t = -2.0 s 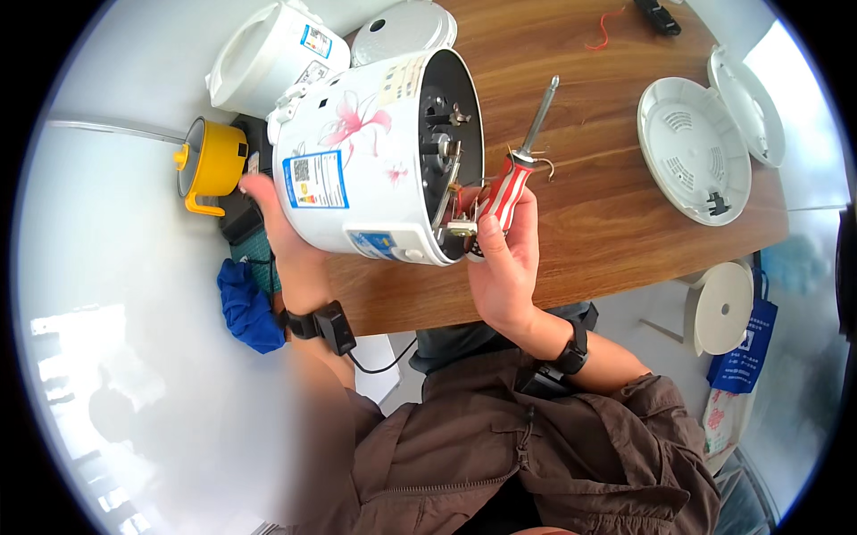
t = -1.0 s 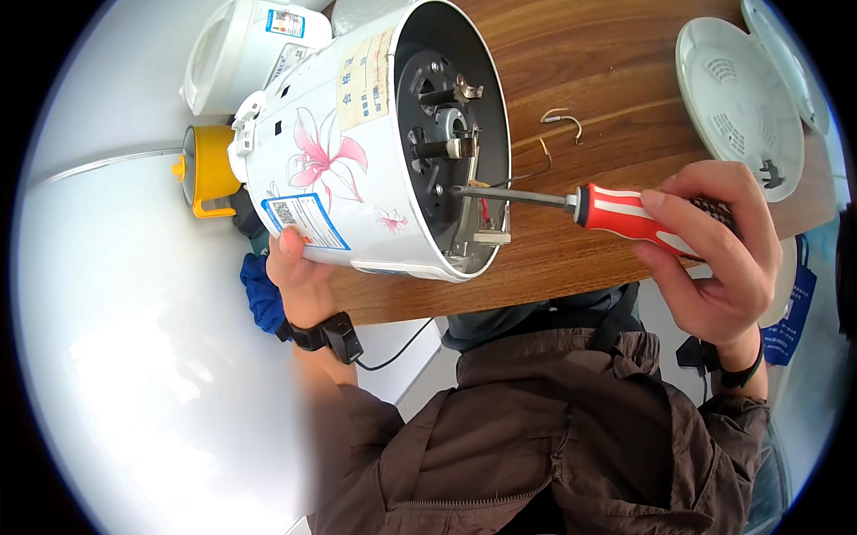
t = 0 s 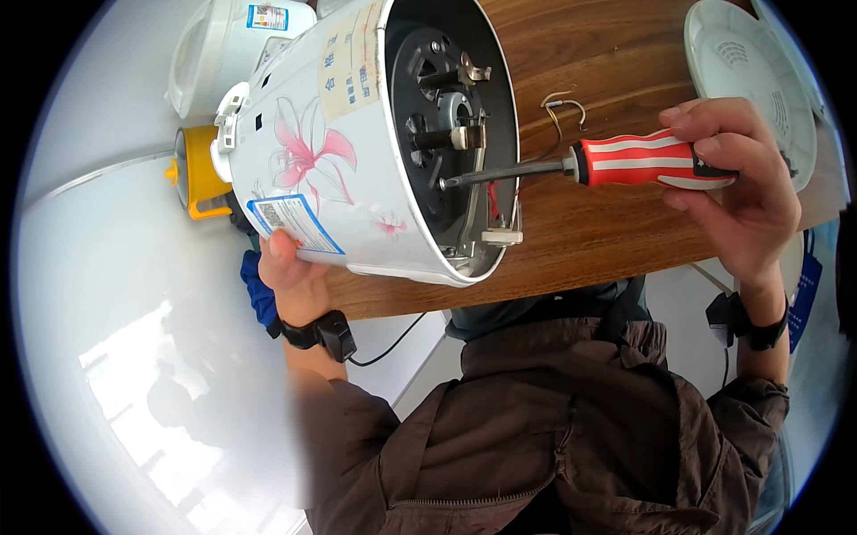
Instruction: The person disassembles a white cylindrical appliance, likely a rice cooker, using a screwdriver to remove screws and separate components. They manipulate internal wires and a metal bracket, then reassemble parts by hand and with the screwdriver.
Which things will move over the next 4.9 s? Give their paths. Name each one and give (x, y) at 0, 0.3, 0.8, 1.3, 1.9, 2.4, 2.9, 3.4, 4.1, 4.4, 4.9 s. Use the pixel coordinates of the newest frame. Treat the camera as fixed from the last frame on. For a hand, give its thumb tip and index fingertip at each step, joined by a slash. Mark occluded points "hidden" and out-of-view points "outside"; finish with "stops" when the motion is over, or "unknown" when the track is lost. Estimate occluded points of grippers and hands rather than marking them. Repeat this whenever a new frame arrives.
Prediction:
white floral rice cooker body: (375, 140) (382, 147) (386, 140) (389, 132) (387, 125) (387, 129) (387, 129) (388, 138) (384, 146) (383, 149) (385, 139)
red and white striped screwdriver: (596, 162) (606, 184) (605, 200) (608, 215) (609, 195) (605, 196) (612, 194) (614, 194) (608, 190) (602, 206) (599, 199)
left hand: (258, 265)/(279, 169) (248, 263)/(284, 176) (241, 260)/(290, 174) (249, 255)/(289, 166) (248, 239)/(289, 157) (252, 239)/(292, 156) (247, 243)/(293, 159) (251, 253)/(290, 168) (239, 258)/(290, 174) (243, 266)/(288, 180) (244, 252)/(287, 171)
right hand: (673, 197)/(691, 146) (675, 187)/(680, 160) (657, 263)/(675, 170) (663, 268)/(660, 209) (681, 214)/(667, 198) (662, 192)/(645, 194) (680, 211)/(669, 212) (669, 175)/(661, 226) (666, 200)/(649, 176) (651, 244)/(663, 216) (644, 220)/(637, 179)

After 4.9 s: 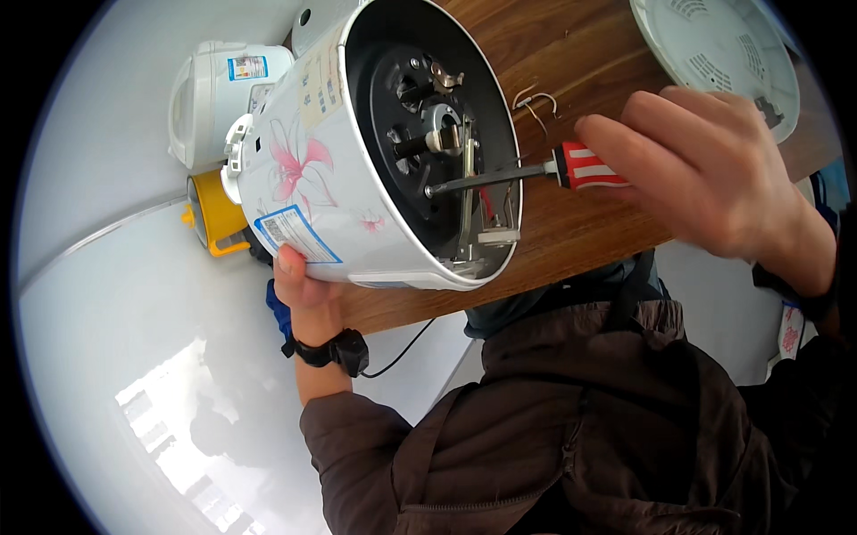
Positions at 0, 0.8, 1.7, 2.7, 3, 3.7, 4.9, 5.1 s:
white floral rice cooker body: (379, 150) (381, 144) (381, 150) (380, 139) (382, 140) (381, 142) (303, 144) (334, 141)
red and white striped screwdriver: (576, 166) (580, 165) (574, 180) (570, 136) (567, 145) (567, 159) (600, 61) (602, 62)
left hand: (259, 266)/(293, 190) (264, 258)/(292, 187) (260, 266)/(294, 184) (264, 255)/(297, 178) (267, 252)/(294, 181) (276, 245)/(301, 174) (374, 261)/(353, 202) (431, 251)/(414, 212)
right hand: (627, 180)/(606, 138) (602, 202)/(602, 141) (625, 236)/(628, 197) (596, 165)/(598, 108) (585, 181)/(611, 138) (544, 133)/(614, 165) (616, 83)/(609, 45) (614, 79)/(603, 44)

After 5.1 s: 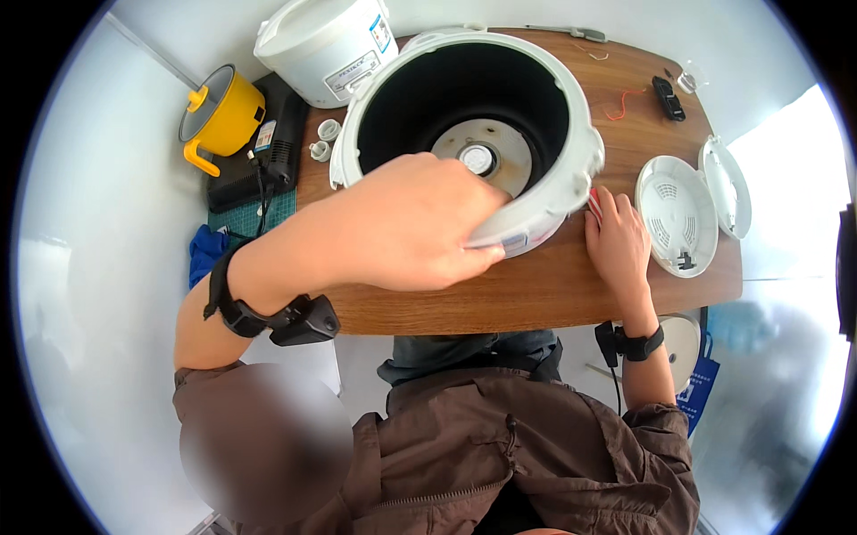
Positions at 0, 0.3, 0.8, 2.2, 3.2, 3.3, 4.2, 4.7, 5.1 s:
white floral rice cooker body: (466, 140) (474, 155) (476, 175) (490, 188) (470, 193) (472, 184) (504, 148) (503, 150) (497, 146)
red and white striped screwdriver: (593, 202) (597, 211) (603, 228) stops
left hand: (483, 252)/(475, 222) (483, 270)/(472, 241) (461, 283)/(465, 262) (462, 277)/(478, 250) (423, 279)/(434, 274) (416, 276)/(426, 264) (393, 128)/(433, 117) (415, 140)/(441, 134) (390, 128)/(424, 124)
right hand: (595, 215)/(601, 191) (593, 219)/(598, 195) (585, 201)/(589, 158) (573, 223)/(579, 153) (606, 236)/(598, 155) (631, 208)/(605, 150) (587, 189)/(588, 147) (575, 189)/(577, 151) (578, 172)/(578, 139)

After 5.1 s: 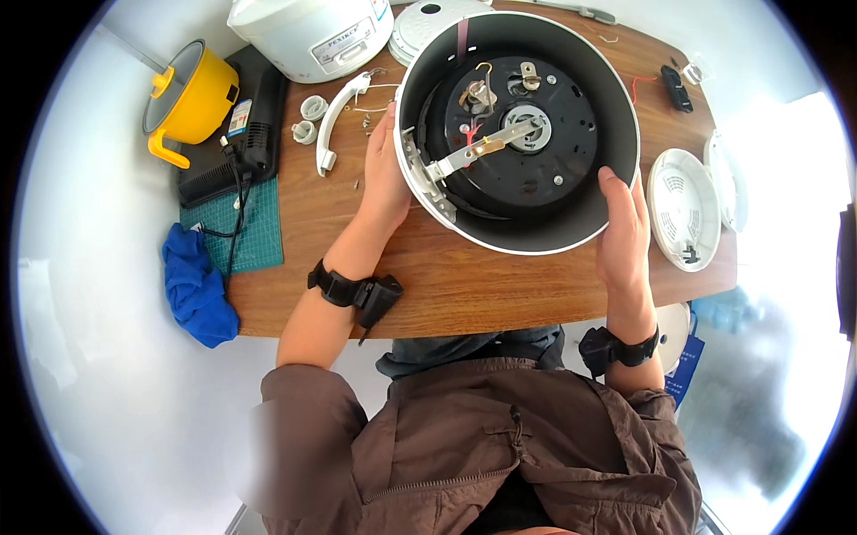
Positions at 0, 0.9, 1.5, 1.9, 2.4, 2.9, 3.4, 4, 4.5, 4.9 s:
white floral rice cooker body: (517, 132) (502, 132) (499, 130) (501, 128) (496, 127) (499, 133) (496, 125) (492, 125) (483, 146) (482, 140)
red wire: (635, 86) (635, 86) (635, 86) (635, 86) (635, 86) (635, 86) (635, 86) (635, 86) (615, 118) (589, 156)
left hand: (391, 107)/(428, 102) (459, 158)/(486, 125) (449, 166)/(489, 121) (420, 137)/(442, 85) (400, 96)/(416, 69) (430, 91)/(446, 69) (403, 118)/(392, 64) (389, 108)/(399, 62) (352, 114)/(379, 84) (348, 112)/(379, 83)
right hand: (607, 170)/(602, 131) (593, 157)/(588, 106) (592, 153)/(586, 104) (590, 151)/(583, 103) (591, 150)/(586, 104) (589, 161)/(590, 107) (586, 125)/(577, 94) (636, 115)/(621, 88) (636, 89)/(628, 78) unknown

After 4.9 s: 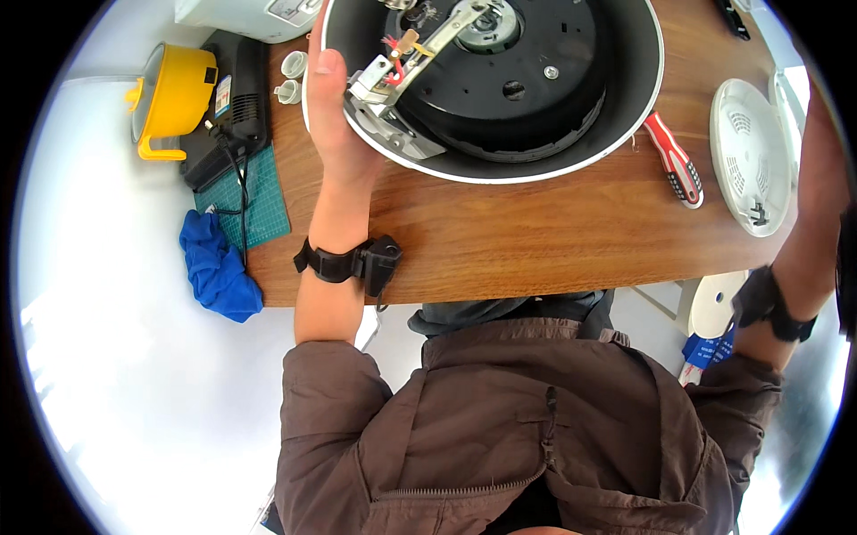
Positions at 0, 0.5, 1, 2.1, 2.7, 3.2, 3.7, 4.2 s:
white floral rice cooker body: (491, 64) (503, 50) (504, 60) (495, 72) (494, 54) (503, 49) (506, 47) (514, 37)
red wire: (636, 78) (570, 174) (549, 152) (546, 141) (545, 124) (570, 144) (636, 95) (610, 68)
left hand: (309, 64)/(348, 21) (337, 47)/outside (331, 56)/(356, 2) (317, 63)/(349, 17) (326, 50)/(359, 4) (331, 53)/outside (338, 54)/outside (347, 58)/outside

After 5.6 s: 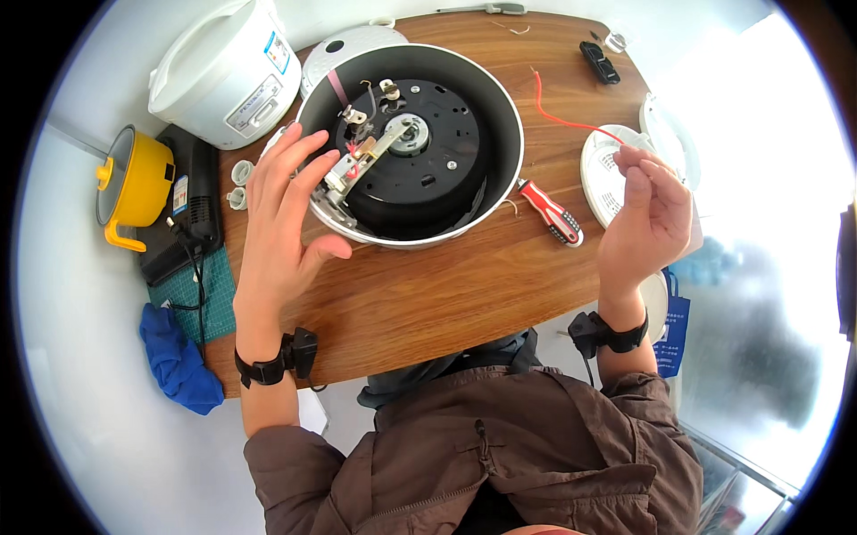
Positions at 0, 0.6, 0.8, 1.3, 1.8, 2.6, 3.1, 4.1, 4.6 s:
red wire: (569, 123) (581, 143) (585, 157) (434, 289) (395, 363) hidden hidden (450, 272) (459, 259)
short white wire: (510, 203) (510, 203) (510, 203) (510, 203) (506, 205) (481, 294) (446, 291) (437, 281) (432, 277)
left hand: (364, 248)/(334, 152) (366, 224)/(336, 131) (372, 267)/(335, 206) (361, 256)/(392, 228) (453, 283)/(464, 288) (467, 275)/(465, 277) (457, 269)/(454, 268) (452, 286)/(447, 277) (395, 253)/(381, 246)
right hand: (630, 168)/(640, 165) (644, 175)/(646, 164) (660, 209)/(668, 196) (502, 344)/(503, 338) (519, 190)/(512, 179) (511, 276)/(508, 269) (486, 270)/(481, 263) (474, 260)/(466, 257) (475, 254)/(467, 254)

